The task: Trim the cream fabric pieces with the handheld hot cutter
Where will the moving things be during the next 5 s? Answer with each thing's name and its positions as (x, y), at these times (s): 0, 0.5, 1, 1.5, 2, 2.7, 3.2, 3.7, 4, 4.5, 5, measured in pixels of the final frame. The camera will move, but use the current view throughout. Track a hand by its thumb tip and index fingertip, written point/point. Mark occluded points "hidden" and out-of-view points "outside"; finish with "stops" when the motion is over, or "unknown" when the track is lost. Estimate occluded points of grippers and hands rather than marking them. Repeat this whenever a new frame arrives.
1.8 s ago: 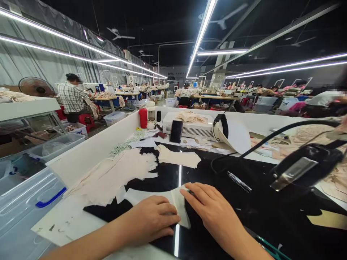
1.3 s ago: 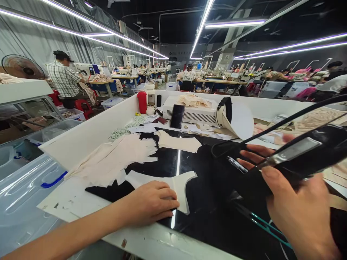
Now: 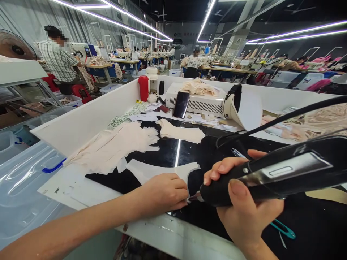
black handheld hot cutter: (282, 175) (279, 176) (277, 179) (277, 176) (276, 178) (275, 178) (274, 178) (274, 177) (278, 174) (271, 173) (269, 172)
left hand: (188, 203)/(183, 201) (187, 197)/(185, 201) (188, 195)/(185, 196) (189, 200)/(185, 196) (190, 194)/(187, 195) (183, 194)/(183, 200) (185, 207)/(186, 196) stops
right hand: (225, 172)/(248, 154) (224, 175)/(245, 157) (221, 177)/(243, 158) (224, 170)/(246, 157) (221, 175)/(241, 159) (220, 176)/(242, 160) (221, 176)/(243, 160) (220, 174)/(243, 160) (226, 169)/(249, 155) (219, 170)/(244, 156) (217, 167)/(240, 156)

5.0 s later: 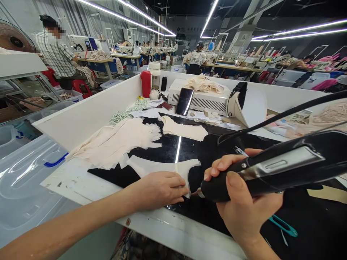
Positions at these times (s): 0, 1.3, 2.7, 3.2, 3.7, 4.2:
black handheld hot cutter: (275, 170) (283, 148) (279, 145) (286, 151) (284, 150) (284, 155)
cream fabric piece: (163, 168) (152, 179) (149, 175) stops
left hand: (187, 201)/(189, 193) (196, 197)/(197, 191) (190, 190)/(196, 185) (190, 189)/(196, 185) (188, 185)/(190, 186) (186, 185)/(188, 185)
right hand: (223, 164)/(247, 153) (231, 148)/(253, 145) (228, 147)/(251, 146) (228, 152)/(256, 147) (225, 152)/(252, 148) (230, 155)/(254, 148)

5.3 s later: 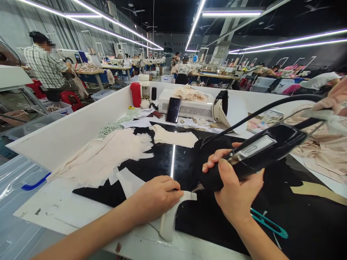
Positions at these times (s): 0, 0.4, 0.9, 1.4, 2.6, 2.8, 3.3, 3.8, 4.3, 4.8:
black handheld hot cutter: (255, 154) (259, 158) (264, 159) (263, 162) (278, 188) (278, 188) (269, 187) (248, 165) (237, 155) (247, 168)
cream fabric piece: (141, 189) (141, 189) (142, 189) (142, 188) (151, 188) stops
left hand: (180, 195)/(184, 196) (181, 196)/(184, 195) (181, 196)/(184, 196) (172, 195)/(184, 192) (162, 203)/(171, 205) (178, 214)/(181, 202) (187, 245)/(186, 206) (189, 246)/(186, 207) (186, 248)/(186, 209) (175, 242)/(181, 210)
right hand: (214, 155)/(234, 148) (216, 160)/(232, 150) (218, 161)/(237, 150) (216, 163)/(236, 154) (216, 182)/(245, 171) (214, 183)/(243, 172) (217, 182)/(241, 171) (205, 165)/(227, 156) (195, 159)/(215, 151) (194, 171)/(220, 159)

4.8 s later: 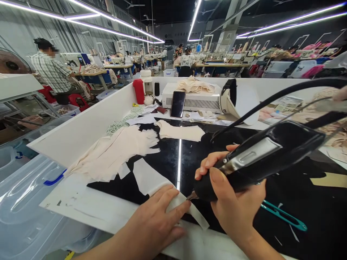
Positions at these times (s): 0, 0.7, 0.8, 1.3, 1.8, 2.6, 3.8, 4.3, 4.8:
black handheld hot cutter: (259, 158) (248, 154) (249, 153) (240, 149) (263, 140) (278, 163) (270, 162) (257, 157) (255, 157)
cream fabric piece: (160, 184) (161, 185) (161, 186) (161, 185) (167, 183) stops
left hand: (185, 232)/(190, 202) (187, 241)/(187, 207) (188, 242)/(188, 207) (187, 235)/(189, 206) (162, 192)/(173, 187) (167, 197)/(171, 188) (184, 206)/(190, 202) stops
right hand: (202, 163)/(230, 151) (200, 160)/(221, 147) (200, 159)/(222, 147) (197, 154)/(216, 144) (215, 154)/(234, 137) (226, 168)/(239, 153) (222, 167)/(235, 151) (216, 159)/(230, 146) (211, 155)/(228, 146)

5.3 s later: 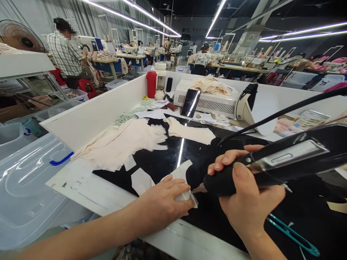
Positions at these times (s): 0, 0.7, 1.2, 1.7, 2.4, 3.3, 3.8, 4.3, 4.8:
black handheld hot cutter: (281, 162) (294, 180) (292, 181) (283, 170) (279, 165) (288, 175) (281, 176) (272, 166) (266, 158)
cream fabric piece: (169, 182) (171, 190) (171, 190) (172, 191) (175, 198) (170, 213) (172, 216) stops
left hand: (186, 208)/(193, 206) (192, 215)/(192, 208) (188, 214)/(191, 206) (189, 217)/(192, 207) (196, 231)/(196, 209) (182, 200)/(185, 195) (183, 212)/(186, 201) (184, 213)/(189, 202) (184, 213)/(189, 200)
right hand: (228, 156)/(244, 149) (234, 171)/(250, 160) (236, 173)/(251, 161) (228, 161)/(250, 153) (225, 159)/(244, 151) (231, 166)/(247, 159) (229, 167)/(251, 159) (222, 159)/(243, 152) (217, 153)/(241, 146)

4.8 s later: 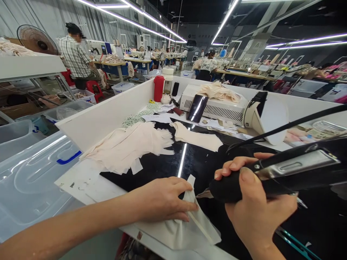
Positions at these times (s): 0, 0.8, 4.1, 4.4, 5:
black handheld hot cutter: (287, 172) (330, 165) hidden hidden hidden
cream fabric piece: (180, 224) (176, 221) (168, 241) stops
teal thread snips: (296, 244) (296, 244) hidden (211, 236) (209, 233)
left hand: (191, 222)/(196, 209) (188, 204)/(195, 196) (209, 248)/(206, 239) stops
right hand: (232, 162)/(257, 156) (257, 158)/(279, 149) unknown

